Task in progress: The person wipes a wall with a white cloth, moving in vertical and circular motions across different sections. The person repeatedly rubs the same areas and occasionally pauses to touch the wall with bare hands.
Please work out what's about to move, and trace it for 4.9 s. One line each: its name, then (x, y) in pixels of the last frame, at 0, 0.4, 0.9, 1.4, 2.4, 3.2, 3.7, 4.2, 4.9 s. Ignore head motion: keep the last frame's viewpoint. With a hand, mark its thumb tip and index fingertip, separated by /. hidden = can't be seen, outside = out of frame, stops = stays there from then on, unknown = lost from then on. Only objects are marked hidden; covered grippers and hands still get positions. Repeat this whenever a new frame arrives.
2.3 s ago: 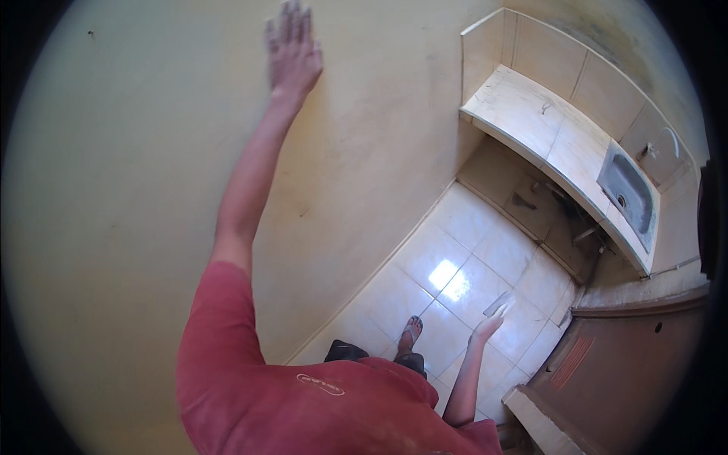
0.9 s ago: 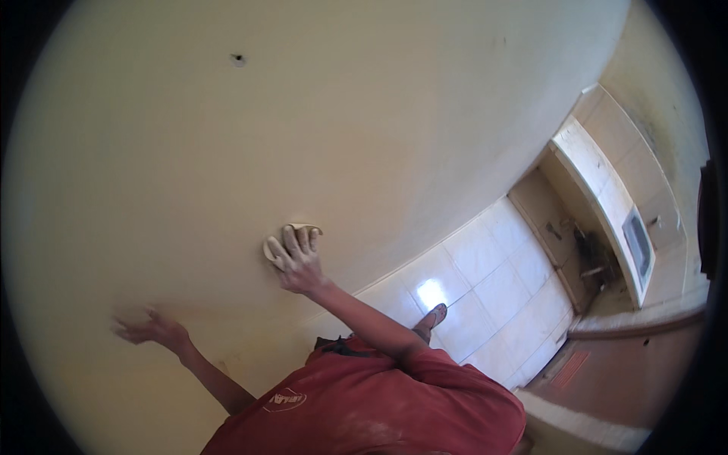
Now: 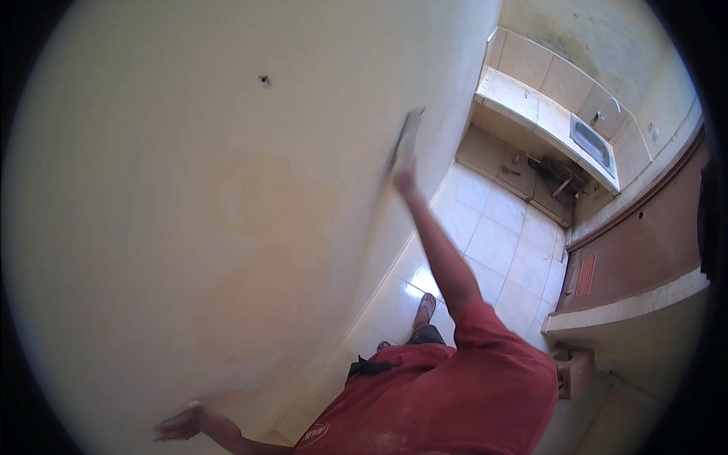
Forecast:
white folded cloth: (408, 136) (326, 275) (381, 188) (418, 137) (387, 207) (371, 220) (437, 102) (419, 138) (399, 162)
left hand: (174, 399)/(150, 428) (159, 400)/(140, 422) (164, 399)/(151, 433) (179, 397)/(165, 440) (248, 308)/(206, 337) (243, 316)/(220, 346) (245, 320)/(226, 343) (257, 311)/(240, 329) (206, 410)/(177, 429)
right hand: (390, 151)/(400, 130) (319, 286)/(313, 264) (366, 200)/(385, 174) (406, 145)/(413, 132) (380, 220)/(389, 194) (371, 231)/(365, 208) (428, 111)/(444, 100) (406, 148)/(420, 126) (396, 158)/(408, 142)

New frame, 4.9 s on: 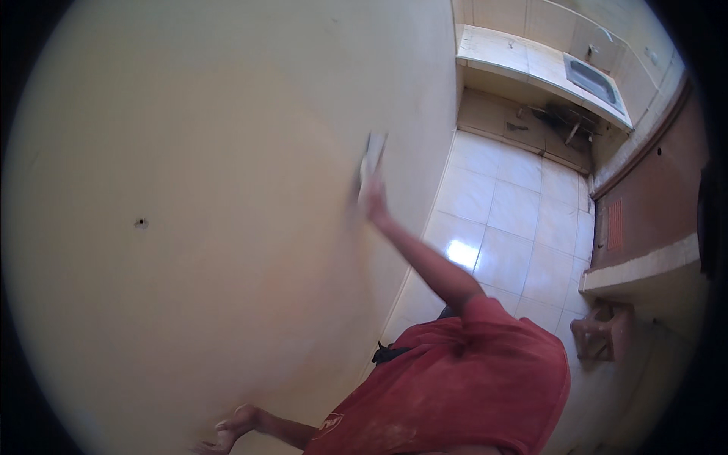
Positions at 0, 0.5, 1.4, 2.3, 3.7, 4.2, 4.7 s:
white folded cloth: (372, 162) (348, 246) (380, 159) (372, 121) (438, 209) (384, 81) (400, 69)
left hand: (216, 424)/(197, 440) (234, 432)/(211, 441) (224, 433)/(199, 437) (209, 406)/(185, 410) (425, 188)/(424, 183) (241, 342)/(206, 367) (228, 361)/(194, 384)
right hand: (366, 158)/(378, 136) (340, 256)/(353, 236) (367, 161)/(378, 137) (364, 133)/(371, 115) (448, 223)/(423, 214) (371, 90)/(392, 65) (396, 60)/(405, 47)

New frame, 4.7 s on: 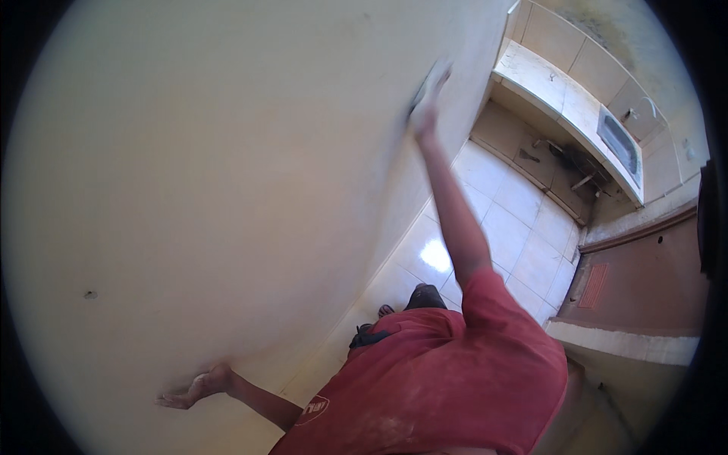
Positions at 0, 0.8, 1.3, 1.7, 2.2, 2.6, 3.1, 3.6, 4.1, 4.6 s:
white folded cloth: (428, 91) (455, 44) (373, 159) (391, 146) (397, 140) (400, 143) (385, 142) (459, 25) (380, 124) (326, 216)
right hand: (426, 81)/(442, 65) (443, 48)/(458, 38) (374, 190)/(361, 174) (373, 156)/(387, 135) (384, 148)/(389, 141) (382, 146)/(400, 131) (364, 159)/(386, 125) (433, 42)/(461, 23) (355, 147)/(376, 108) (315, 227)/(324, 192)

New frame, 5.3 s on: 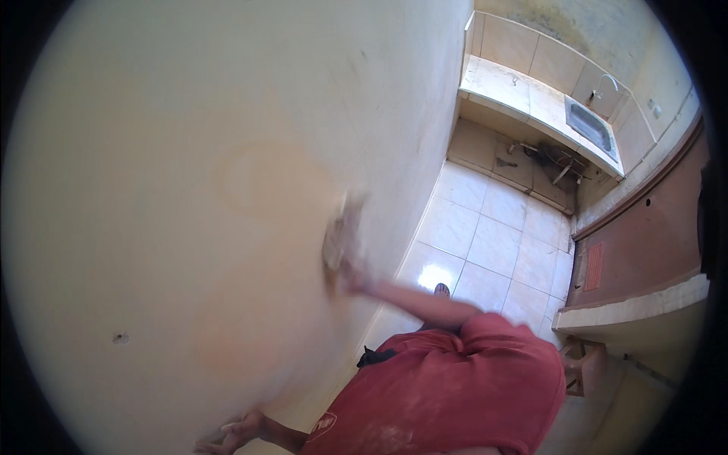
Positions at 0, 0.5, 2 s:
white folded cloth: (342, 233) (398, 77) (331, 240)
right hand: (324, 251)/(325, 218) (379, 114)/(393, 82) (315, 270)/(305, 240)

